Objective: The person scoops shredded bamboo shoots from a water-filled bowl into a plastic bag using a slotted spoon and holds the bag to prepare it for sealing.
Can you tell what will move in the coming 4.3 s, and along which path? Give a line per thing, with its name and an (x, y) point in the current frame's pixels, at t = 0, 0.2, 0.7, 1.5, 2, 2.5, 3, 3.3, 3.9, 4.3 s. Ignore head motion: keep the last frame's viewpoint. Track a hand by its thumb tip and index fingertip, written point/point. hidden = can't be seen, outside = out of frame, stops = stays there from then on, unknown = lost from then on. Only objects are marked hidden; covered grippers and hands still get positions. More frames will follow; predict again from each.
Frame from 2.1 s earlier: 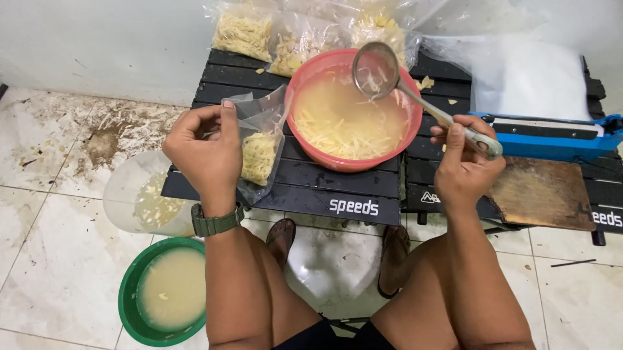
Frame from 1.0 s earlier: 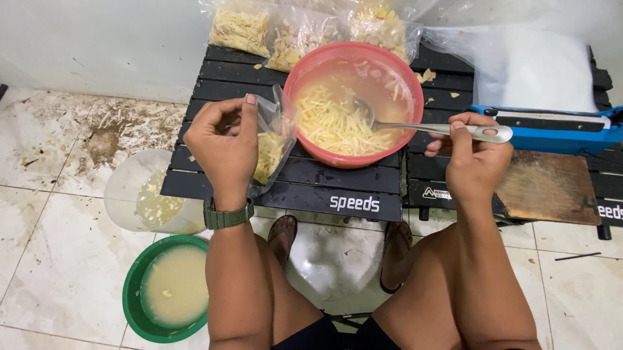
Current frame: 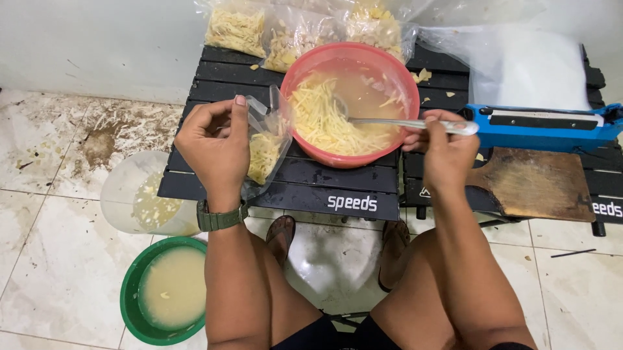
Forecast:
metal slotted spoon: (382, 121) (380, 112) (377, 112) (393, 103) (382, 110) (394, 103) (384, 108) (386, 109) (386, 106) (387, 104)
right hand: (430, 119)/(427, 114) (426, 113)/(424, 109) (428, 111)/(426, 106) (458, 104)/(458, 99) (443, 109)/(441, 106) (460, 106)/(461, 101) (452, 108)/(451, 104) stops

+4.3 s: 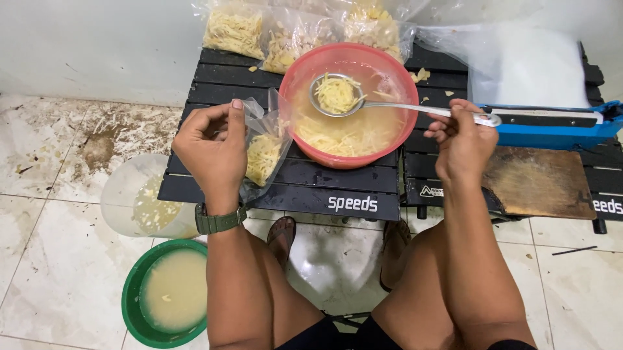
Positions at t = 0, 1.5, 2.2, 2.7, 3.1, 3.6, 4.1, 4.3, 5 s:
metal slotted spoon: (386, 104) (384, 113) (382, 109) (375, 107) (393, 99) (396, 91) (386, 91) (392, 91) (394, 98)
right hand: (456, 109)/(455, 103) (448, 114)/(447, 109) (445, 112)/(444, 106) (440, 110)/(438, 105) (466, 108)/(465, 102) (471, 106)/(470, 102) (457, 110)/(453, 105) (470, 109)/(467, 103) (468, 109)/(465, 103)

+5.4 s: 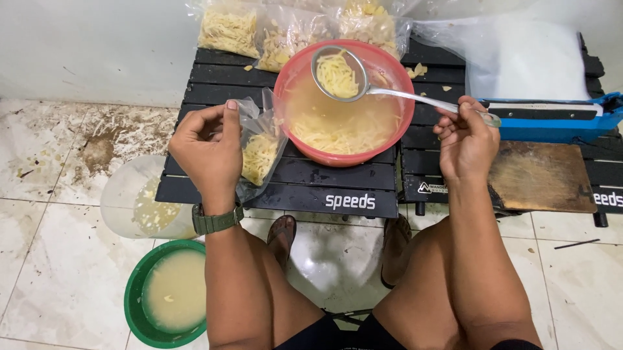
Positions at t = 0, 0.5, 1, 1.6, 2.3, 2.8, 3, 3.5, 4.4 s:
right hand: (465, 105)/(461, 100) (463, 105)/(460, 99) (471, 106)/(468, 100) (466, 105)/(468, 100) (469, 107)/(468, 100) (476, 105)/(475, 98) stops

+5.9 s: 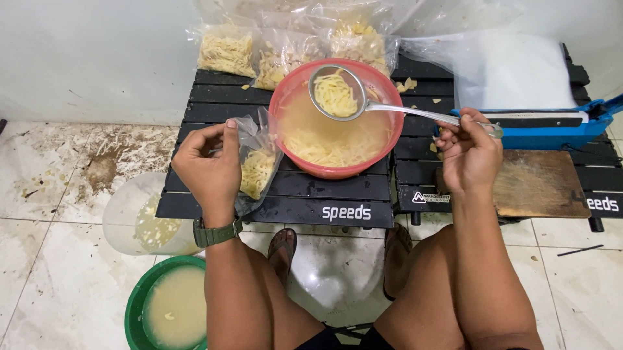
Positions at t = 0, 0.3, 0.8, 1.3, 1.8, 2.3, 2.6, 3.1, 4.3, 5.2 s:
metal slotted spoon: (386, 107) (387, 105) (389, 107) (388, 106) (385, 107) (390, 107) (392, 107) (393, 105) (390, 107) (334, 129)
open clear plastic bag of bamboo shoots: (257, 161) (257, 162) (257, 161) (256, 161) (256, 161) (264, 159) (255, 153) (255, 142) (263, 152) (264, 168)
left hand: (225, 122)/(227, 125) (225, 122)/(227, 127) (226, 122)/(228, 125) (225, 123)/(227, 126) (237, 130)/(238, 114) (242, 146)/(256, 141) (240, 151)/(237, 115) (220, 136)/(216, 92) (239, 150)/(251, 112) (240, 146)/(232, 100)
right hand: (466, 117)/(464, 111) (465, 117)/(463, 112) (465, 118)/(464, 110) (467, 116)/(467, 110) (465, 118)/(464, 111) (467, 117)/(467, 110) (467, 117)/(468, 110) (467, 115)/(468, 112) (466, 119)/(467, 112) (429, 147)/(428, 142)

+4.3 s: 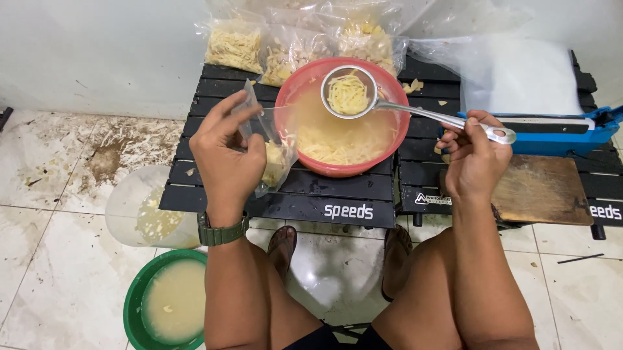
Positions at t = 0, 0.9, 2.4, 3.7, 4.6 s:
metal slotted spoon: (397, 107) (341, 126) (304, 167) (298, 158) (404, 107)
open clear plastic bag of bamboo shoots: (271, 146) (270, 162) (256, 147) (253, 146) (267, 144)
left hand: (247, 143)/(260, 105) (248, 140)/(242, 93) (234, 138)/(208, 90) (229, 137)/(199, 92) (242, 135)/(262, 126)
right hand: (474, 121)/(475, 114) (436, 147)/(435, 141) (339, 197)/(327, 211) (350, 196)/(339, 202) (469, 120)/(464, 120)

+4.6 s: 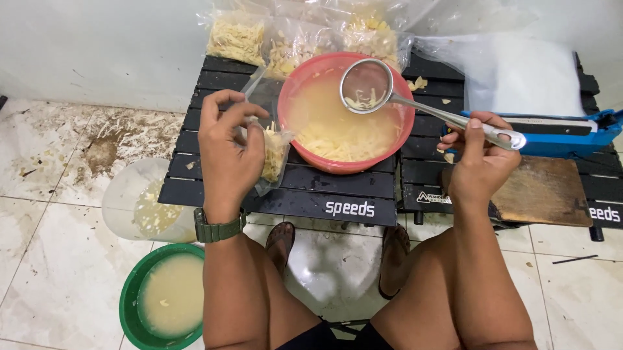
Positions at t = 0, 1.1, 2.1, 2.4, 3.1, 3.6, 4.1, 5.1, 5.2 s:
metal slotted spoon: (411, 103) (394, 116) (378, 113) (391, 113) (373, 118) (383, 125) (396, 120) (380, 117) (388, 117)
left hand: (247, 128)/(268, 119) (250, 137)/(250, 100) (249, 137)/(248, 101) (250, 137)/(248, 100) (250, 138)/(249, 101) (249, 139)/(248, 101) (249, 132)/(254, 100) (250, 136)/(248, 100) (249, 136)/(247, 99)
right hand: (476, 118)/(471, 118) (446, 121)/(444, 117) (425, 123)/(425, 117) (450, 121)/(451, 114) (422, 122)/(419, 116) (442, 122)/(439, 117) (456, 121)/(454, 117) (437, 121)/(437, 115) (451, 117)/(451, 111)

